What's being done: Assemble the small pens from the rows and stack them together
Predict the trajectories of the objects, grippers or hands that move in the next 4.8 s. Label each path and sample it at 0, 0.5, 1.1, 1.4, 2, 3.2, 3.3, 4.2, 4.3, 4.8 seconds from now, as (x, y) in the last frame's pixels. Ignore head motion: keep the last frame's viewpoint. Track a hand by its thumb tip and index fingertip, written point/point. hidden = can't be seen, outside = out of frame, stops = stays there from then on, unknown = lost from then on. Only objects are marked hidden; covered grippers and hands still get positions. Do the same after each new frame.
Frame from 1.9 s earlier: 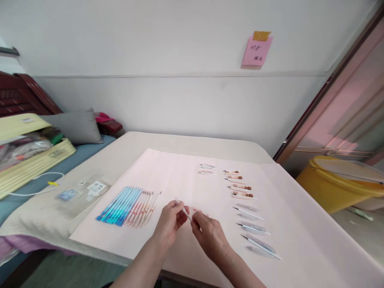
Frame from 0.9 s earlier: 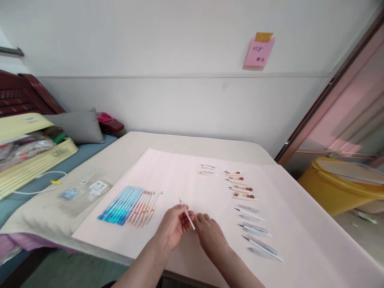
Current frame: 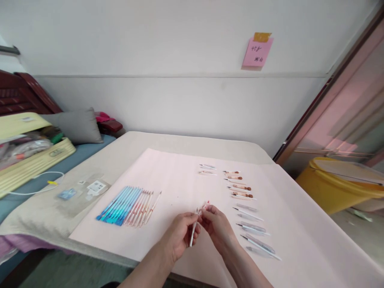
white pen refill: (194, 227) (196, 230) (196, 232) (197, 235) (196, 233) (193, 231) (193, 231) (194, 232) (194, 232) (191, 227)

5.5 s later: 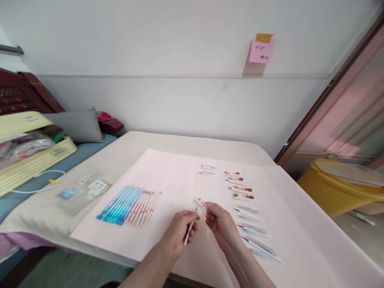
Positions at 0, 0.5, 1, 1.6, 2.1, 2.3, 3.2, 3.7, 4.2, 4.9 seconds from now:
pale pink pen barrel: (205, 204) (203, 209) (204, 207) (204, 209) (205, 207) (205, 208) (202, 208) (199, 211) (199, 211) (203, 210)

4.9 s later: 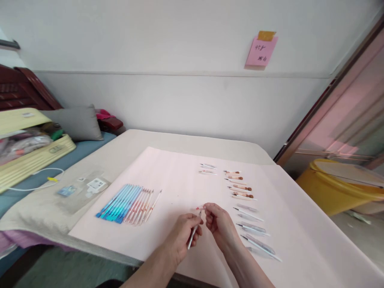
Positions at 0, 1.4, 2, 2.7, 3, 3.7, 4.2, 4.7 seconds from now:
right hand: (207, 205)/(207, 208) (205, 205)/(206, 208) (203, 207)/(203, 210) (204, 207)/(204, 210) (203, 208)/(203, 211) (203, 208)/(203, 211) (201, 210)/(202, 213) (200, 210)/(199, 212)

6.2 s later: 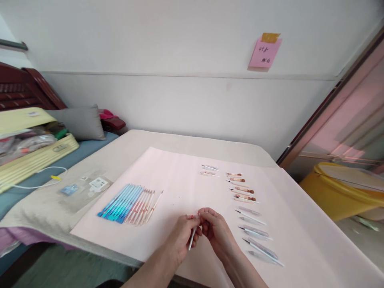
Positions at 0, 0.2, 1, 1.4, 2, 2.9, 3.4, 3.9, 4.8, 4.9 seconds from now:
left hand: (202, 218)/(204, 227) (202, 219)/(204, 227) (203, 217)/(203, 225) (200, 218)/(200, 222) stops
right hand: (202, 212)/(201, 215) (200, 213)/(200, 217) (202, 212)/(202, 215) (205, 209)/(206, 212) (208, 207)/(209, 210) (210, 208)/(211, 210) (208, 208)/(209, 211) (205, 211)/(206, 213) (209, 208)/(210, 210) (209, 208)/(210, 211)

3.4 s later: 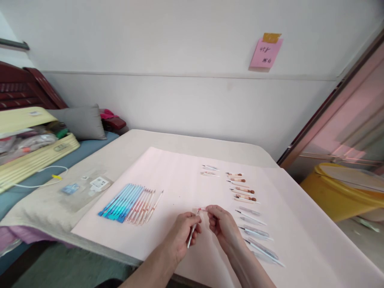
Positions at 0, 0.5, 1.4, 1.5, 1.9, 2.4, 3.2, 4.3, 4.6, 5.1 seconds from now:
pale pink pen barrel: (205, 210) (202, 213) (206, 209) (206, 209) (207, 209) (208, 207) (205, 207) (209, 208) (208, 209) (213, 207)
left hand: (201, 219)/(199, 222) (202, 220)/(202, 223) (202, 219)/(200, 223) (202, 219)/(200, 223) (202, 219)/(200, 222) (202, 218)/(200, 221) (201, 218)/(200, 221) (200, 218)/(199, 221) (201, 218)/(200, 220) (206, 223)/(207, 227)
right hand: (208, 208)/(209, 211) (205, 210)/(206, 213) (209, 208)/(211, 210) (209, 208)/(211, 210) (210, 207)/(211, 210) (210, 207)/(211, 207) (208, 208)/(209, 207) (213, 206)/(216, 204) (211, 206)/(214, 204) (213, 202)/(214, 197)

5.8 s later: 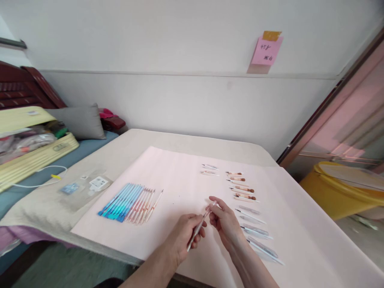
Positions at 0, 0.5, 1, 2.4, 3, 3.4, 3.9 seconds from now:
white pen refill: (197, 230) (195, 228) (173, 204) (181, 204) stops
pale pink pen barrel: (211, 207) (213, 204) (196, 218) stops
left hand: (203, 215)/(206, 224) (201, 214)/(204, 219) (173, 195)/(170, 195) (181, 198)/(179, 201) (185, 199)/(184, 196) (183, 199)/(182, 196) (181, 196)/(179, 196)
right hand: (210, 204)/(210, 197) (217, 200)/(217, 198) (195, 215)/(200, 219) (196, 215)/(194, 218) (199, 212)/(198, 218) stops

